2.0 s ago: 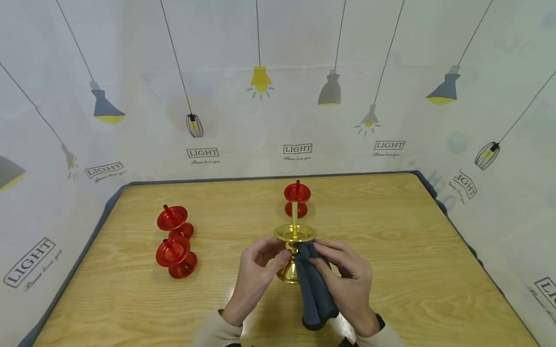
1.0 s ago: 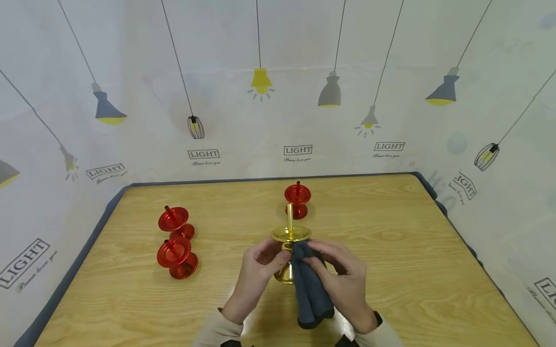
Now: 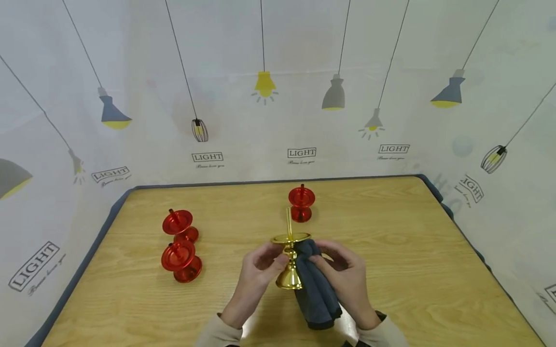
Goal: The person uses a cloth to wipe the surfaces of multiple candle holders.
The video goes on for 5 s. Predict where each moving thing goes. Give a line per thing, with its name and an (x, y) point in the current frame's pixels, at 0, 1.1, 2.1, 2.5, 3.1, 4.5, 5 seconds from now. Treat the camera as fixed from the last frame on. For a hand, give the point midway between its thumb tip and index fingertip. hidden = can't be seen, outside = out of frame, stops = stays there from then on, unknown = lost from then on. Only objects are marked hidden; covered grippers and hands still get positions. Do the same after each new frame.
right hand: (311, 247) (313, 248) (310, 253) (308, 255) (313, 255) stops

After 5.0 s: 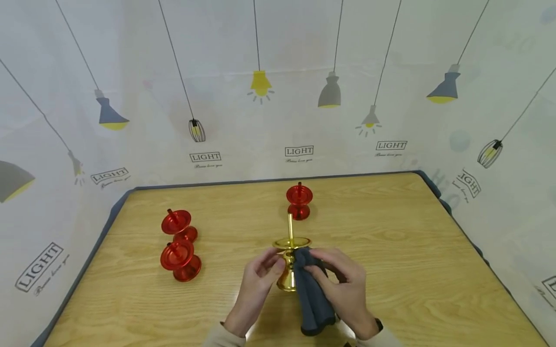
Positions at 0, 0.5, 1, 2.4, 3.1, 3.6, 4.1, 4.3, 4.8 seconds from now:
gold candle holder: (289, 257) (289, 264) (286, 261) (306, 235) stops
red candle holder: (181, 260) (181, 260) (181, 260) (181, 260) (180, 257) (241, 247) (292, 262) (294, 266) (291, 277)
dark blue-grey cloth: (314, 293) (317, 300) (309, 298) (349, 286) (316, 299) (310, 273) (324, 291) (320, 297) (308, 307)
right hand: (308, 256) (309, 258) (303, 261) (358, 255) (323, 269) (325, 240) (330, 248) (323, 252) (313, 261)

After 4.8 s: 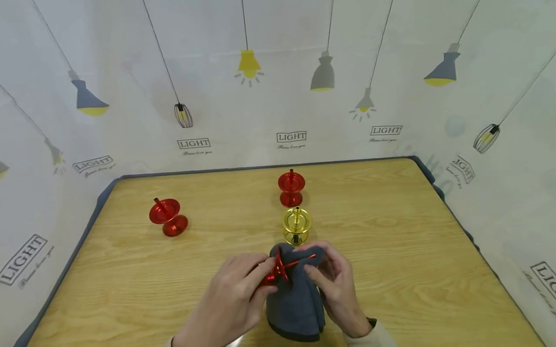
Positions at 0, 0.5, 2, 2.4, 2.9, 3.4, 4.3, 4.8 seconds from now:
red candle holder: (275, 269) (268, 277) (277, 259) (275, 268) (274, 266) (274, 268) (275, 265) (276, 276)
dark blue-grey cloth: (295, 297) (299, 297) (306, 278) (305, 289) (305, 288) (307, 290) (307, 284) (309, 293)
left hand: (278, 269) (276, 263) (287, 256) (284, 266) (284, 262) (284, 269) (287, 265) (288, 269)
right hand: (302, 251) (303, 252) (310, 239) (305, 247) (306, 246) (308, 248) (309, 244) (313, 252)

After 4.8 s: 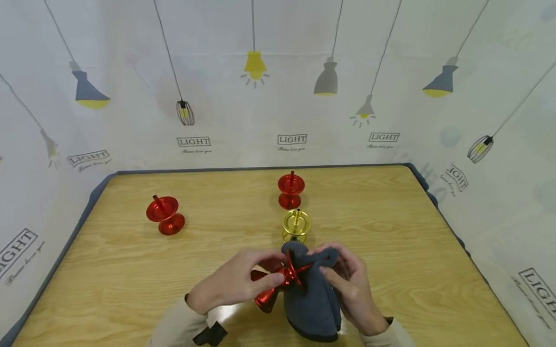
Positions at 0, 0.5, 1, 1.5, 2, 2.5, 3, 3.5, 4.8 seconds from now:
red candle holder: (284, 276) (287, 272) (284, 267) (276, 271) (281, 265) (280, 274) (281, 268) (274, 292) (265, 282)
dark blue-grey cloth: (311, 294) (313, 293) (308, 289) (303, 293) (305, 286) (307, 295) (307, 289) (311, 303) (288, 293)
left hand: (291, 269) (294, 274) (290, 265) (284, 272) (289, 265) (287, 273) (286, 269) (281, 281) (268, 272)
right hand: (316, 254) (319, 253) (314, 248) (307, 251) (311, 247) (310, 252) (309, 249) (304, 256) (284, 259)

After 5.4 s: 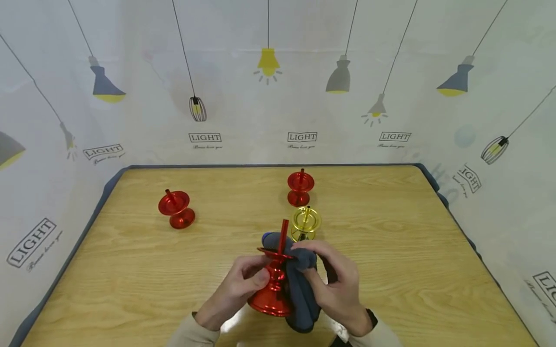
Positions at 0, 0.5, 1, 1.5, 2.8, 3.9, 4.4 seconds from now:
red candle holder: (275, 276) (275, 265) (274, 267) (277, 269) (275, 249) (268, 250) (267, 251)
dark blue-grey cloth: (301, 286) (298, 272) (298, 278) (301, 275) (297, 260) (289, 258) (291, 264)
left hand: (282, 263) (283, 257) (280, 257) (282, 256) (279, 243) (274, 243) (274, 243)
right hand: (297, 252) (293, 248) (294, 243) (295, 245) (292, 227) (283, 229) (287, 228)

